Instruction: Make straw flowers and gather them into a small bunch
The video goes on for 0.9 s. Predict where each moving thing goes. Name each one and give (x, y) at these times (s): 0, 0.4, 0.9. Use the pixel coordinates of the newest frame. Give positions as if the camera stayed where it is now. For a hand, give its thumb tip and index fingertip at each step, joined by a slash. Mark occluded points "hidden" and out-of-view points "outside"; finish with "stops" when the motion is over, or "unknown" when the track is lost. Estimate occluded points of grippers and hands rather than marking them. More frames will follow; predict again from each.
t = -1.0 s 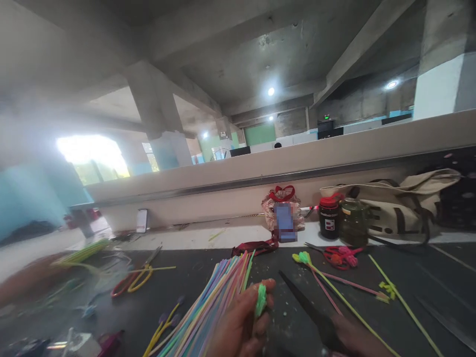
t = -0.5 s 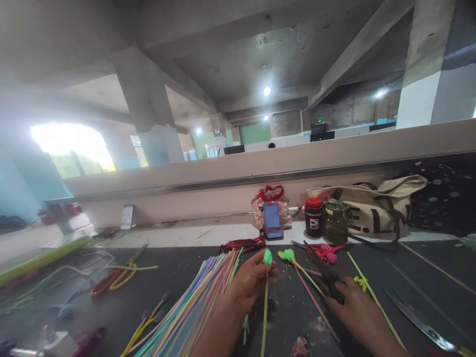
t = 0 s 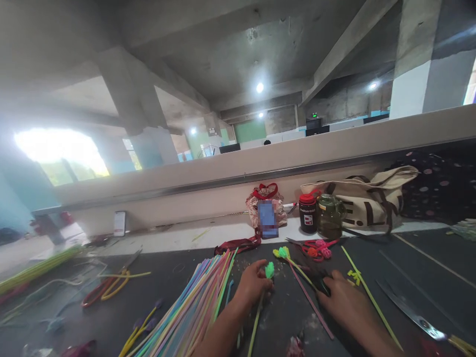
black scissors: (315, 278) (318, 271) (318, 265)
green straw flower: (269, 272) (277, 276) (283, 280)
left hand: (270, 286)/(267, 263) (270, 289)/(272, 264) (281, 282)/(282, 278)

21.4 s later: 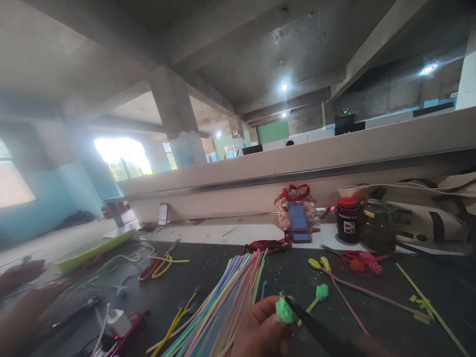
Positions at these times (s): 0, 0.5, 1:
green straw flower: (285, 312) (270, 293) (306, 316)
left hand: (283, 309)/(285, 306) (265, 287)/(284, 294) (309, 329)/(311, 320)

